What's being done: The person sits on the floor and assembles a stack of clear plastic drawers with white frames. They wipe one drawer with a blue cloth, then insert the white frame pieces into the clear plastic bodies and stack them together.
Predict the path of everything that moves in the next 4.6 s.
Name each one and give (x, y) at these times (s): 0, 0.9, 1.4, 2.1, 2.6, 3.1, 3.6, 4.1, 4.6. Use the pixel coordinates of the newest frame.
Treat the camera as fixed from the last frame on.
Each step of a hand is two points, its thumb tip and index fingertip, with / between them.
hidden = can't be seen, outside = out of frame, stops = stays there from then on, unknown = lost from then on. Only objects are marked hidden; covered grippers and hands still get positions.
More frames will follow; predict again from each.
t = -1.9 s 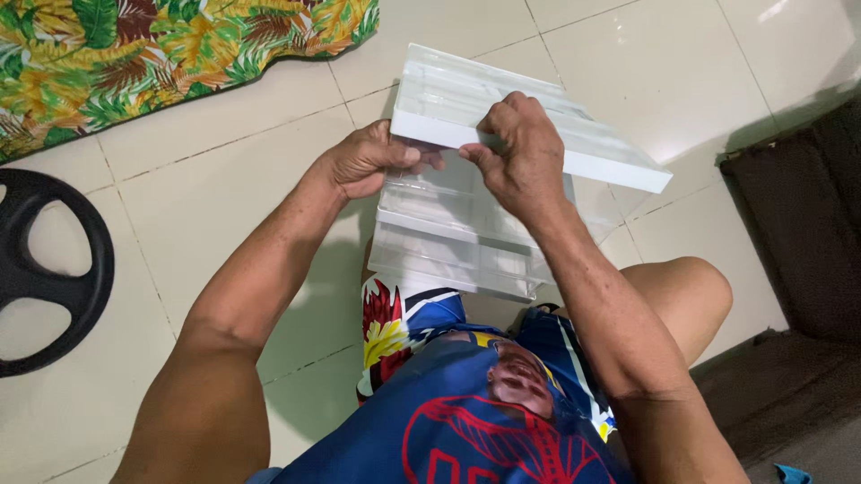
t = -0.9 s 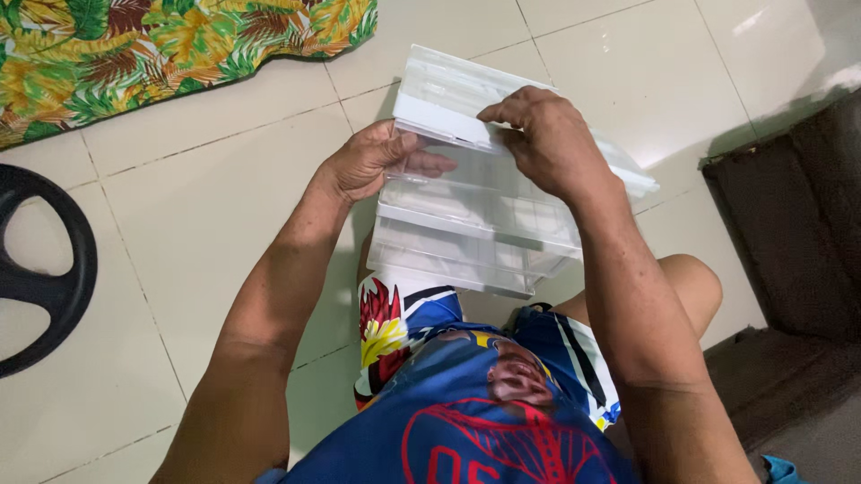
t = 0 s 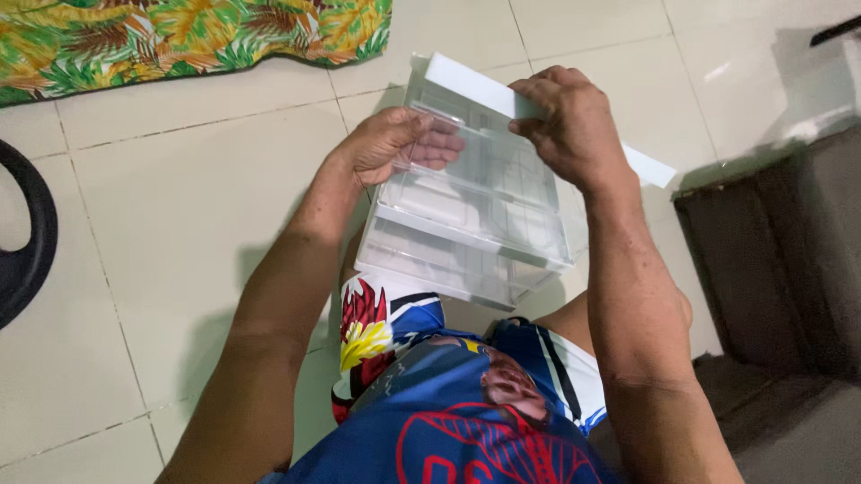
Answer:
white plastic top panel: (531, 121) (520, 122) (524, 125) (568, 21) (566, 24) (512, 109) (508, 124) stops
clear plastic drawer stack with white frames: (468, 215) (479, 214) (478, 218) (489, 215) (490, 214) (467, 218) (465, 221) stops
left hand: (429, 115)/(452, 126) (427, 103)/(450, 96) (421, 111)/(447, 116) (431, 126)/(447, 134) (431, 127)/(446, 132) (411, 120)/(435, 125) (406, 119)/(433, 116) (407, 123)/(434, 119) (427, 146)/(448, 133)
right hand: (513, 130)/(510, 89) (494, 116)/(480, 78) (479, 126)/(482, 94) outside outside (497, 95)/(483, 60) (472, 134)/(463, 101) (469, 138)/(465, 105) (468, 138)/(470, 119)

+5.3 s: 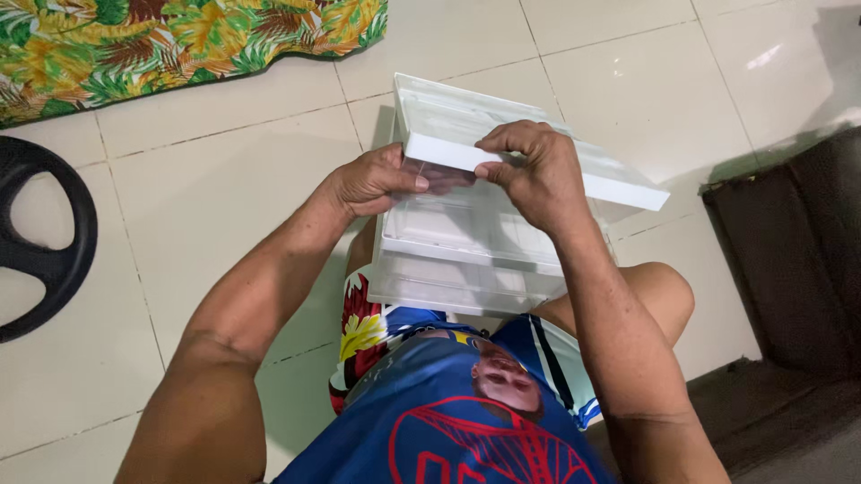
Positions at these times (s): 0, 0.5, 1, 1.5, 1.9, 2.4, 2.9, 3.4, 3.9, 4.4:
white plastic top panel: (518, 141) (529, 142) (509, 129) (506, 116) (509, 117) (511, 125) stops
clear plastic drawer stack with white frames: (478, 242) (480, 245) (481, 231) (471, 220) (473, 227) (474, 227) (466, 227) (469, 233) stops
left hand: (426, 186)/(462, 155) (436, 186)/(465, 157) (400, 125)/(436, 140) (384, 94)/(395, 111) (467, 143)/(462, 74) (543, 172)/(581, 144) (556, 176)/(584, 152) (563, 178)/(581, 157) (561, 169)/(578, 162) (562, 173)/(568, 163)
right hand: (476, 171)/(478, 150) (477, 170)/(481, 147) (650, 166)/(655, 162) (620, 184)/(604, 191) (617, 180)/(600, 189) (601, 194)/(587, 185) (600, 193)/(579, 193) (584, 197)/(567, 184) (585, 186)/(565, 177) (601, 190)/(560, 178)

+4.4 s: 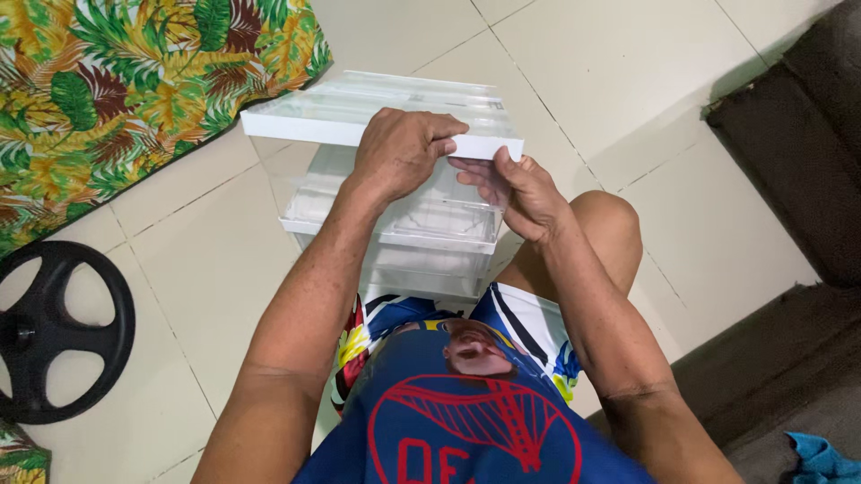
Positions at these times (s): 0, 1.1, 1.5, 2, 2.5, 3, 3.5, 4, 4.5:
white plastic top panel: (397, 114) (400, 112) (399, 102) (374, 89) (382, 84) (386, 147) (351, 153) (332, 169) (339, 157)
clear plastic drawer stack with white frames: (393, 225) (396, 218) (400, 213) (394, 190) (382, 172) (371, 203) (363, 181) (351, 204) (352, 192)
left hand: (458, 142)/(465, 130) (420, 156)/(422, 117) (283, 122)/(234, 121) (244, 94)/(275, 125) (266, 64)/(296, 92) (246, 145)/(269, 148) (292, 199)/(274, 203) (270, 206)/(262, 202) (247, 199)/(250, 195)
right hand: (504, 149)/(471, 146) (528, 146)/(486, 153) (525, 130)/(480, 150) (513, 75)/(477, 104) (507, 100)/(474, 114) (451, 221)/(447, 224) (354, 265)/(355, 262) (461, 161)/(449, 169) (461, 145)/(447, 149)

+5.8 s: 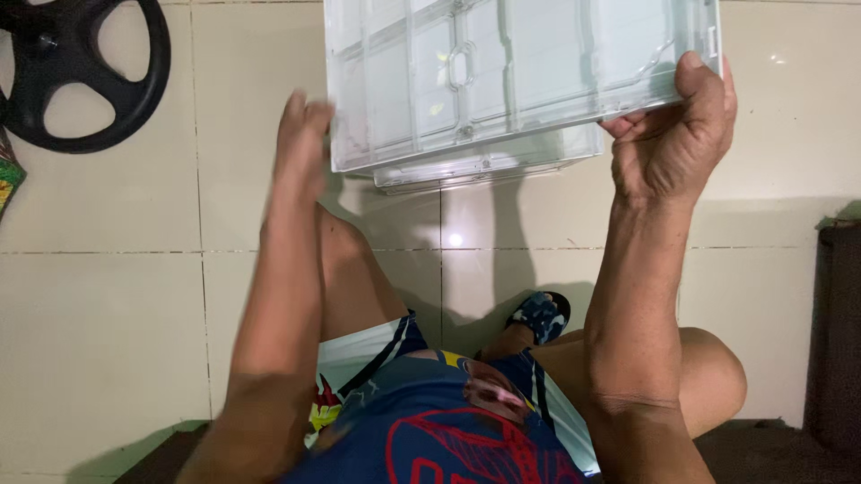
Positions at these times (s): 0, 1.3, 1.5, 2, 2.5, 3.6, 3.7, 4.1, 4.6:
white plastic top panel: (511, 34) (457, 8) (436, 5) (414, 13) (422, 22) (449, 54) (450, 55) (437, 50) (438, 65)
clear plastic drawer stack with white frames: (471, 114) (439, 91) (437, 101) (441, 109) (435, 107) (443, 108) (443, 109) (437, 103) (435, 117)
left hand: (329, 100)/(296, 82) (369, 100)/(371, 86) (342, 81)/(346, 64) (308, 83)/(315, 60) (331, 92)/(335, 73) (396, 133)/(390, 113) (398, 136)/(390, 116) (394, 132)/(382, 123) (387, 142)/(381, 127)
right hand: (689, 62)/(672, 44) (513, 181)/(526, 166) (475, 199)/(513, 159) (463, 165)/(474, 151) (526, 150)/(552, 151) (542, 144)/(556, 130) (536, 144)/(550, 129) (544, 150)/(588, 111) (532, 160)/(548, 122)

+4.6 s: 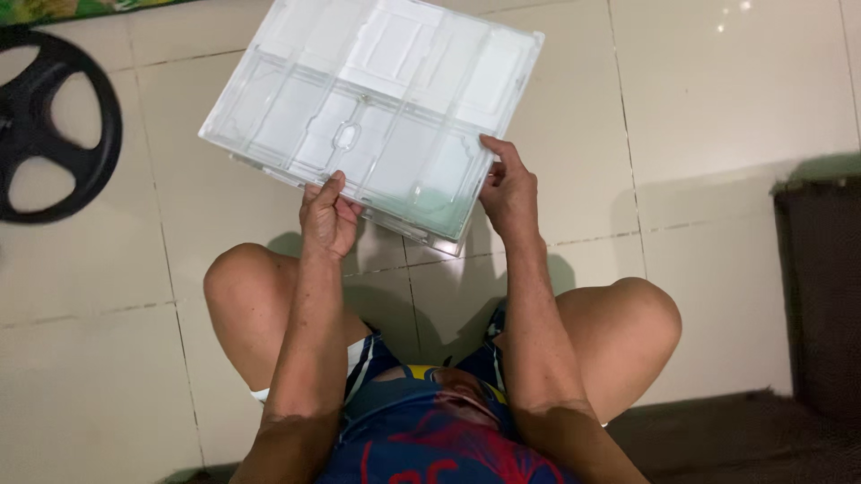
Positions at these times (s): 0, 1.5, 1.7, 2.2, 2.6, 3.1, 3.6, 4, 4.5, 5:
white plastic top panel: (374, 105) (370, 115) (364, 113) (331, 112) (310, 136) (268, 169) (255, 189) (260, 196) (250, 196) (250, 194)
clear plastic drawer stack with white frames: (379, 151) (385, 165) (379, 161) (382, 186) (386, 223) (349, 252) (330, 267) (329, 276) stops
left hand: (338, 179)/(330, 166) (429, 221)/(407, 202) (417, 218)/(399, 200) (365, 215)/(354, 200) (301, 239)/(291, 225) (221, 262)/(204, 250) (184, 267)/(133, 253) (184, 267)/(144, 258) (176, 274)/(133, 268) (175, 278)/(129, 272)
right hand: (475, 180)/(483, 144) (441, 185)/(448, 152) (441, 180)/(443, 151) (390, 142)/(399, 143) (341, 125)/(342, 156) (275, 157)/(282, 182) (263, 177)/(269, 200) (326, 153)/(336, 171) (363, 106)/(351, 69) (354, 100)/(345, 69)

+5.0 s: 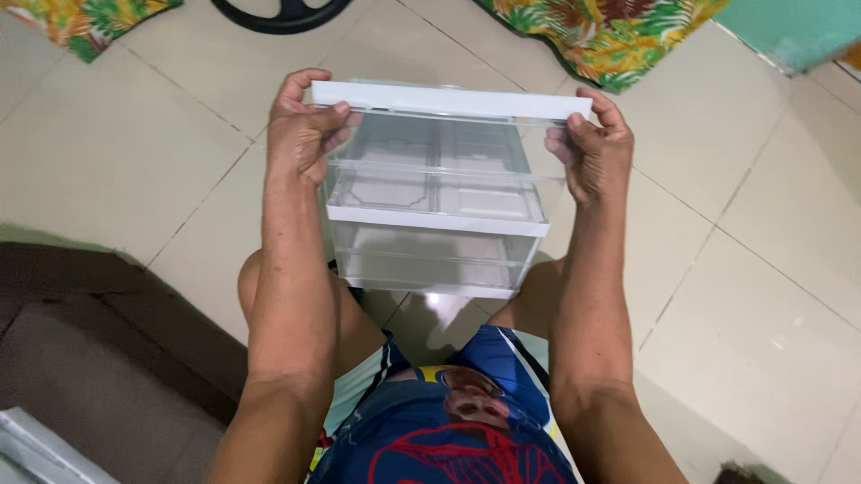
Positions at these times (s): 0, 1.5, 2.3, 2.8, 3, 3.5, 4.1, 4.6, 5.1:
white plastic top panel: (451, 104) (459, 117) (461, 117) (460, 109) (456, 111) (456, 109) (456, 111) (455, 115) (459, 122)
clear plastic drawer stack with white frames: (437, 208) (451, 228) (453, 230) (451, 224) (451, 224) (452, 224) (451, 226) (450, 225) (454, 234)
left hand: (350, 105)/(327, 73) (359, 105)/(344, 69) (359, 99)/(345, 64) (351, 98)/(335, 65) (353, 98)/(336, 65) (353, 98)/(336, 63) (349, 98)/(335, 69) (352, 105)/(336, 72) (356, 111)/(341, 80)
right hand: (572, 113)/(583, 91) (601, 104)/(610, 86) (604, 112)/(608, 99) (592, 120)/(607, 89) (593, 120)/(605, 93) (587, 117)/(603, 86) (582, 117)/(602, 86) (583, 118)/(598, 90) (582, 128)/(597, 102)

